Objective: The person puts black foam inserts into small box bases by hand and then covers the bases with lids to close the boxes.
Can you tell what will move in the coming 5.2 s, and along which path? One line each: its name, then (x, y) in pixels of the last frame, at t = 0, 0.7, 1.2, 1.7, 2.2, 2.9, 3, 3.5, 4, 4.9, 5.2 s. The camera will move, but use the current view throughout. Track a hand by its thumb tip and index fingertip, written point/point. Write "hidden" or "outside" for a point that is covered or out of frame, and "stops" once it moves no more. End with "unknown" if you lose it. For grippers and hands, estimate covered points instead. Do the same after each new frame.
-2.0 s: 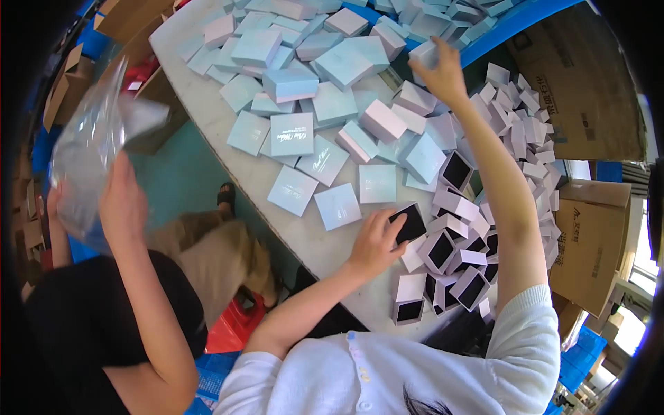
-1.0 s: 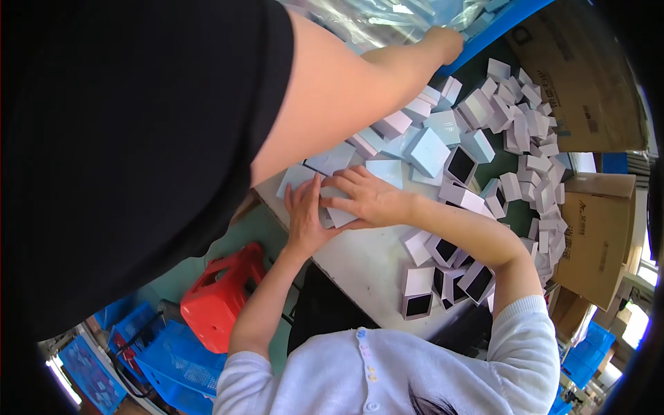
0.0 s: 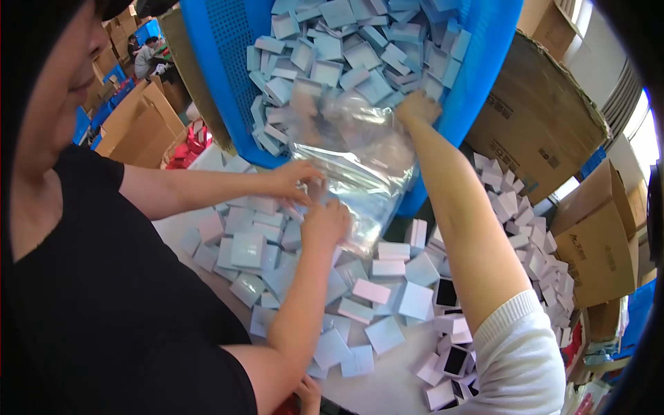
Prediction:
light blue box lid: hidden (381, 148) (453, 279) (456, 279) (447, 297) (528, 292) (521, 305) (389, 346) (374, 355) (386, 353) (391, 356)
empty pale pink box base: hidden hidden (459, 325) (462, 316) (372, 351) (474, 295) stops
box base with black foam: (454, 360) (454, 360) (454, 360) (454, 360) (454, 360) (454, 360) (446, 368) (376, 359) (365, 367) (374, 367) (375, 366)
left hand: (327, 323)/(314, 315) (304, 366)/(289, 358) (387, 387)/(385, 378) (458, 339)/(466, 316) (376, 382)/(380, 371) (453, 374)/(468, 348) (438, 383)/(456, 360) (375, 375)/(371, 347) (380, 373)/(374, 348) (385, 370)/(374, 347) (385, 370)/(374, 346)
right hand: (406, 99)/(417, 89) (377, 169)/(391, 150) (459, 285)/(465, 267) (460, 301)/(472, 266) (453, 323)/(465, 285) (518, 318)/(543, 285) (513, 328)/(537, 295) (404, 370)/(388, 354) (387, 373)/(372, 364) (396, 374)/(376, 368) (401, 376)/(381, 369)

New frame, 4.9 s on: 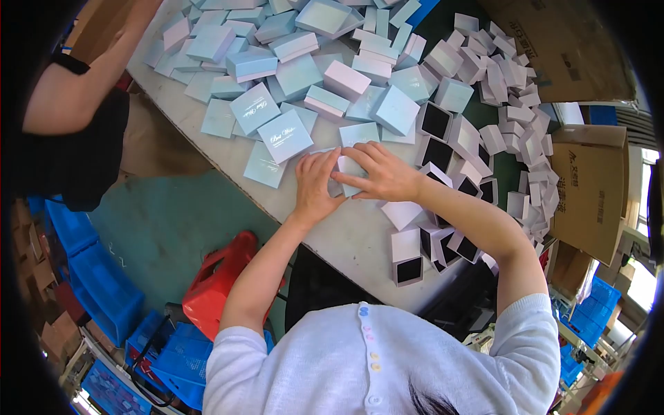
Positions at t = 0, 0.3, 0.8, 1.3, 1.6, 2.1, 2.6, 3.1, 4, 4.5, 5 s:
light blue box lid: (353, 174) (358, 178) (357, 174) (290, 97) (278, 86) stops
box base with black foam: (400, 213) (400, 213) (400, 213) (400, 213) (407, 207) (394, 201) (383, 203) (336, 177) (278, 221) (293, 247) hidden
light blue box lid: (453, 95) (453, 95) (453, 95) (453, 95) (454, 93) (449, 90) (445, 68) (406, 47) (416, 74) (309, 235) (321, 217)
left hand: (348, 191)/(340, 148) (349, 191)/(340, 148) (354, 191)/(341, 145) (337, 151)/(293, 110) (408, 224)/(415, 192) (396, 218)/(405, 185) (386, 228)/(371, 202) (348, 199)/(329, 187) (291, 237)/(256, 211) (313, 245)/(280, 217) (282, 267)/(252, 244)
right hand: (361, 196)/(338, 176) (367, 199)/(344, 178) (365, 197)/(343, 177) (458, 107)/(449, 80) (465, 110)/(468, 81) (455, 106)/(463, 78) (440, 87)/(465, 52) (407, 64)/(413, 34) (407, 100)/(409, 48) (313, 253)/(281, 224) (313, 235)/(293, 201)

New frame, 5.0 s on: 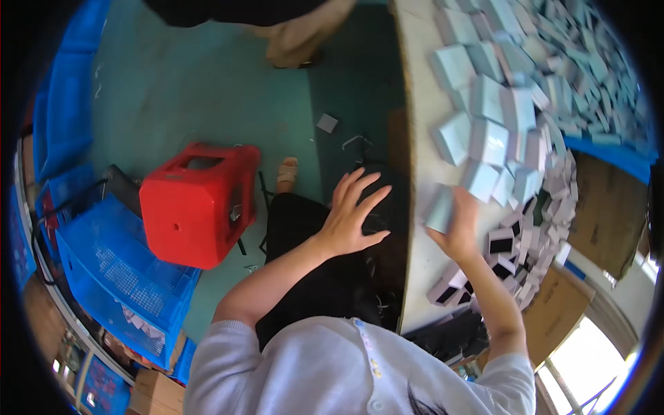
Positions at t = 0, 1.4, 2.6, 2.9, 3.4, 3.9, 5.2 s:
light blue box lid: (440, 209) hidden (482, 181) (482, 181) (482, 181) hidden hidden
small pale box part: (327, 122) (280, 162) (573, 204) hidden hidden hidden hidden
box base with black foam: (501, 242) (501, 242) (501, 242) (501, 242) (502, 247) (500, 194) hidden
light blue box lid: hidden hidden hidden (572, 152) (542, 227) (556, 233) (547, 205)
left hand: (384, 231)/(390, 188) (288, 232)/(281, 215) (482, 172)/(511, 141) (494, 195)/(523, 169) (491, 251)/(520, 248) (489, 208)/(524, 178) (506, 243)/(527, 234)
right hand: (435, 222)/(466, 187) (286, 175)/(310, 154) (563, 207)/(569, 199) (558, 156)/(560, 149) (539, 220)/(545, 221) (530, 231)/(550, 216) (562, 205)/(558, 193)

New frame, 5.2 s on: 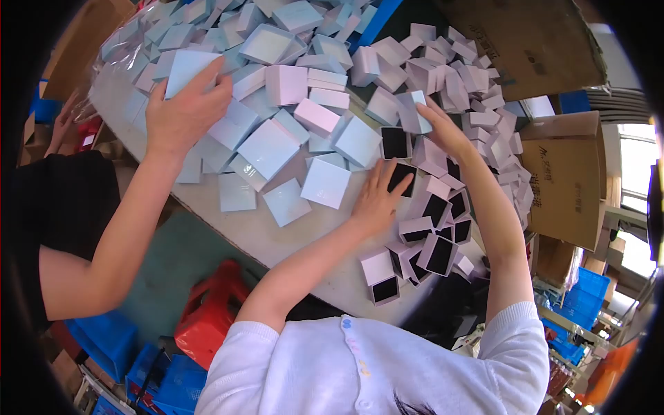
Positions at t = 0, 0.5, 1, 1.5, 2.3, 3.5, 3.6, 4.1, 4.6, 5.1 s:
box base with black foam: (402, 179) (368, 207) hidden hidden hidden hidden hidden hidden hidden hidden
light blue box lid: (415, 112) (384, 196) (374, 211) (272, 199) (274, 207) hidden hidden hidden hidden hidden
light blue box lid: (384, 107) (384, 107) (384, 107) (388, 99) (402, 193) (315, 189) (313, 192) (314, 171) stops
box base with black foam: (394, 142) (394, 142) (394, 142) (394, 142) (412, 134) (296, 196) (298, 197) hidden hidden hidden
empty pale pink box base: hidden hidden hidden hidden hidden (433, 160) (433, 160) (431, 153) (417, 154) (402, 156)
light blue box lid: hidden hidden hidden hidden hidden hidden hidden hidden (419, 156) (459, 220)
box base with black foam: (438, 254) (438, 254) (438, 254) (438, 254) (438, 254) (438, 254) (438, 254) (438, 254) (438, 254) (423, 262)
left hand: (395, 207)/(409, 179) (374, 222)/(372, 179) (376, 226)/(377, 186) (351, 228)/(333, 198) (400, 147)/(414, 118) (316, 205)/(291, 151) (315, 205)/(298, 151) (292, 135)/(265, 88) (403, 180)/(400, 110) (406, 281)/(418, 250)
right hand: (417, 108)/(409, 97) (391, 215)/(381, 184) (379, 218)/(370, 197) (392, 110)/(398, 103) (397, 209)/(400, 171) (318, 210)/(312, 192) (319, 208)/(313, 189) (425, 164)/(435, 153) (430, 189)/(433, 127) (472, 218)/(465, 190)

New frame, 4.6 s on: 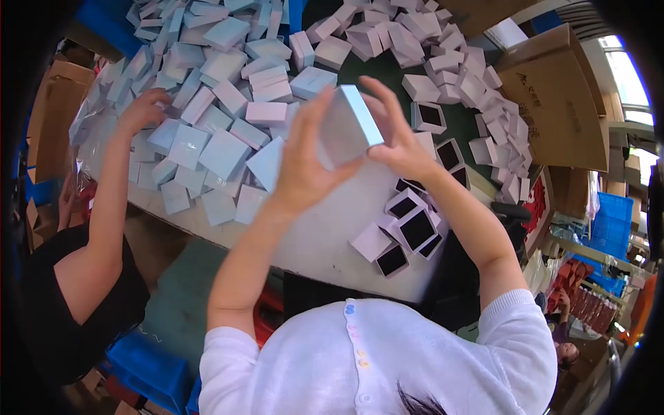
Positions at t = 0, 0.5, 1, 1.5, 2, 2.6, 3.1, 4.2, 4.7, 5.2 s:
empty pale pink box base: (382, 116) (367, 121) stops
light blue box lid: (355, 119) (434, 171) (342, 197) (344, 199) (342, 195) (339, 183) hidden hidden hidden hidden
box base with black foam: (417, 229) (415, 224) (331, 203) (334, 207) (333, 203) hidden hidden hidden hidden hidden
box base with black foam: hidden hidden (397, 230) (397, 230) (397, 230) (391, 228) (344, 186) (347, 190) (340, 190) (339, 193)
left hand: (348, 148)/(313, 83) (406, 248)/(405, 213) (345, 213)/(323, 171) (347, 211)/(325, 170) (351, 209)/(325, 170) (351, 212)/(332, 178) (355, 205)/(345, 175) (356, 204)/(334, 168) (358, 204)/(331, 162) (355, 203)/(335, 159)
right hand: (370, 147)/(365, 86) (444, 165)/(432, 138) (354, 214)/(336, 198) (354, 215)/(333, 201) (354, 211)/(337, 195) (386, 234)/(376, 206) (346, 142)/(347, 118) (366, 149)/(361, 149) (362, 200)/(347, 168) (359, 206)/(340, 184)

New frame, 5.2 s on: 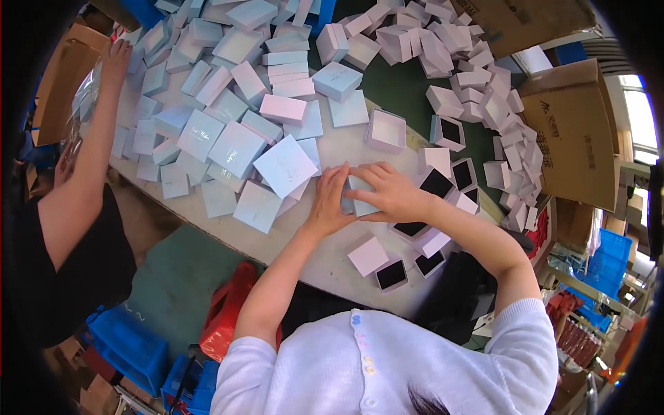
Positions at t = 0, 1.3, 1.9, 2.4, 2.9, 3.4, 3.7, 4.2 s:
light blue box lid: (363, 195) (307, 142) stops
box base with black foam: (410, 228) (343, 184) (356, 204) (353, 196) (352, 191) (334, 198) hidden hidden
light blue box lid: hidden (320, 35) (370, 162) (379, 162) (372, 180) (351, 197) (356, 202) (348, 204)
box base with black foam: (435, 184) (435, 184) (435, 184) (435, 184) (435, 184) (435, 184) (435, 184) (393, 200)
left hand: (362, 212)/(350, 164) (354, 199)/(337, 166) (354, 221)/(344, 186) (345, 221)/(334, 181) (343, 216)/(330, 170) (345, 217)/(332, 167) (354, 218)/(347, 176) (363, 253)/(343, 222)
right hand: (368, 217)/(352, 191) (328, 63)/(318, 53) (381, 153)/(380, 152) (376, 178)/(377, 144) (371, 176)/(373, 165) (358, 220)/(341, 202) (365, 213)/(355, 190) (411, 196)/(414, 189)

